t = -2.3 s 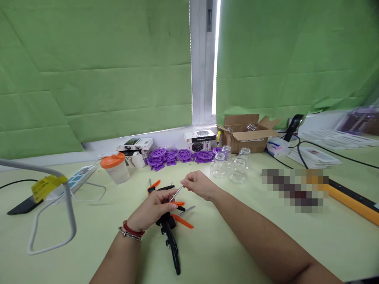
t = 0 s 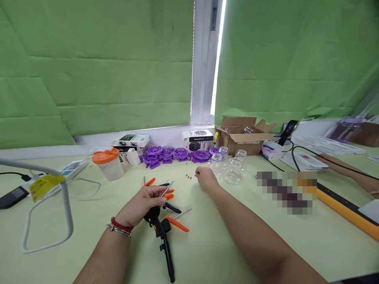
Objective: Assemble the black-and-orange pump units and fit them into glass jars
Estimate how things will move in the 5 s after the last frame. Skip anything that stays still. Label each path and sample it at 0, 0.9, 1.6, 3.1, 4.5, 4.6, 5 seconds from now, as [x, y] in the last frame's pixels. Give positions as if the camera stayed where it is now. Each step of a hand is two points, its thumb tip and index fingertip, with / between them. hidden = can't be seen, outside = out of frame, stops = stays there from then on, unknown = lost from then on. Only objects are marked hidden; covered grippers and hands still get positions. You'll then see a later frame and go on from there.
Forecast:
black-and-orange pump unit: [154, 215] [153, 215] [152, 214] [176, 186] [177, 191] stops
small brass nozzle tip: [195, 175] [189, 176] stops
left hand: [169, 200]/[175, 192] [169, 201]/[176, 192] [169, 199]/[173, 190] [188, 213]/[170, 171] [192, 224]/[173, 175] [193, 223]/[174, 176] [190, 215]/[177, 182]
right hand: [196, 175]/[195, 176] [190, 177]/[189, 174] [188, 175]/[188, 173] [186, 191]/[182, 201] [182, 198]/[179, 205] stops

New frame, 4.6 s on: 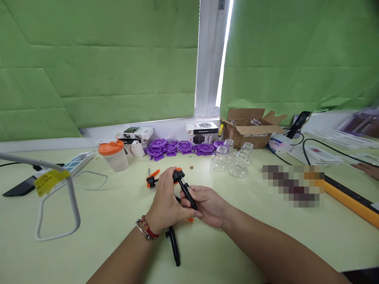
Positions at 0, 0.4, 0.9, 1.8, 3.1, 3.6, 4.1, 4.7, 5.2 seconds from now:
left hand: [198, 213]/[178, 168] [194, 206]/[181, 174] [189, 198]/[180, 176] [187, 196]/[178, 179] [187, 195]/[177, 181] [188, 196]/[178, 180] stops
right hand: [187, 190]/[184, 196] [187, 190]/[182, 195] [188, 190]/[181, 190] [190, 191]/[180, 186] [187, 187]/[180, 190] [187, 185]/[183, 189] stops

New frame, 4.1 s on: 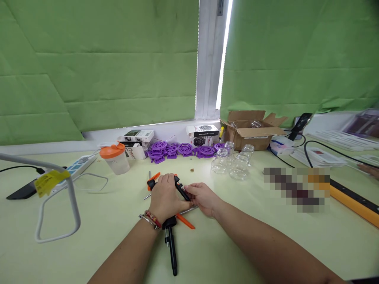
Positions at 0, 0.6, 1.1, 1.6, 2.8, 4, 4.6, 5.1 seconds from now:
black-and-orange pump unit: [179, 187] [180, 187] [180, 187] [179, 186] [179, 187] [145, 172] [146, 173] [163, 176]
black-and-orange pump unit: hidden hidden hidden hidden hidden [153, 189] [154, 187] [142, 178]
left hand: [190, 200]/[179, 181] [190, 200]/[179, 180] [189, 201]/[179, 181] [189, 201]/[179, 181] [187, 201]/[178, 181] [161, 176]/[141, 168] [163, 180]/[143, 165] [178, 190]/[161, 167]
right hand: [183, 188]/[186, 192] [184, 188]/[185, 191] [183, 187]/[184, 191] [183, 188]/[185, 190] [182, 191]/[180, 194] [179, 196]/[176, 195] [171, 199]/[171, 204] [194, 175]/[192, 176]

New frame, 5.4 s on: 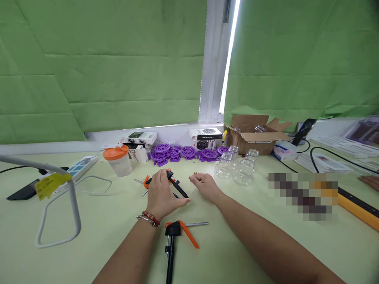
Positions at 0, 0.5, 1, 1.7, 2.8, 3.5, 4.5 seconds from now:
black-and-orange pump unit: [173, 181] [169, 180] [179, 191] [190, 194] stops
black plastic pump tube: hidden [183, 186] [202, 183] [204, 184] [205, 178] [210, 184] hidden
left hand: [188, 197]/[172, 171] [176, 185]/[170, 174] [182, 193]/[178, 190] [190, 179]/[190, 180] [193, 189]/[195, 187] [190, 189]/[190, 185] [193, 186]/[194, 186]
right hand: [191, 178]/[189, 184] [182, 191]/[184, 196] [199, 188]/[196, 188] [206, 185]/[204, 184] [209, 169]/[205, 175] [212, 184]/[209, 183] [199, 185]/[197, 185]

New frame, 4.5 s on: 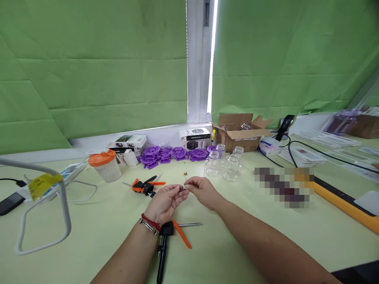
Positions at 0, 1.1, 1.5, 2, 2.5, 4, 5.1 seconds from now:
small metal spring: [183, 187] [194, 176] [193, 179] [192, 180] [192, 180] [192, 180] hidden
left hand: [181, 187]/[182, 187] [180, 184]/[177, 183] [179, 185]/[178, 184] [178, 185]/[177, 183] [179, 185]/[178, 183] [174, 183]/[173, 182] [174, 183]/[174, 182]
right hand: [186, 185]/[185, 186] [198, 174]/[198, 175] [198, 179]/[196, 179] [195, 175]/[190, 173] [193, 175]/[191, 170] [190, 175]/[188, 174] [193, 176]/[192, 178]

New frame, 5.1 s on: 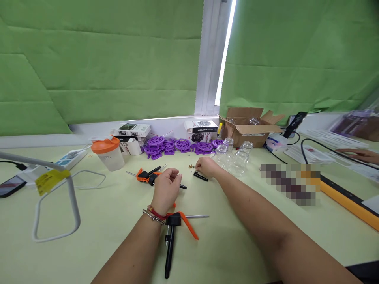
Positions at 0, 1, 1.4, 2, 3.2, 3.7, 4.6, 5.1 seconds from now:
left hand: [182, 174]/[181, 174] [184, 175]/[182, 174] [184, 175]/[182, 175] [184, 175]/[182, 174] [184, 176]/[182, 175] [184, 175]/[182, 175] [154, 170]/[153, 172] [171, 191]/[170, 191]
right hand: [198, 169]/[198, 171] [199, 172]/[198, 175] [198, 166]/[196, 169] [192, 167]/[188, 168] [200, 168]/[197, 169] [203, 177]/[201, 175] [181, 227]/[186, 218] [180, 191]/[180, 185]

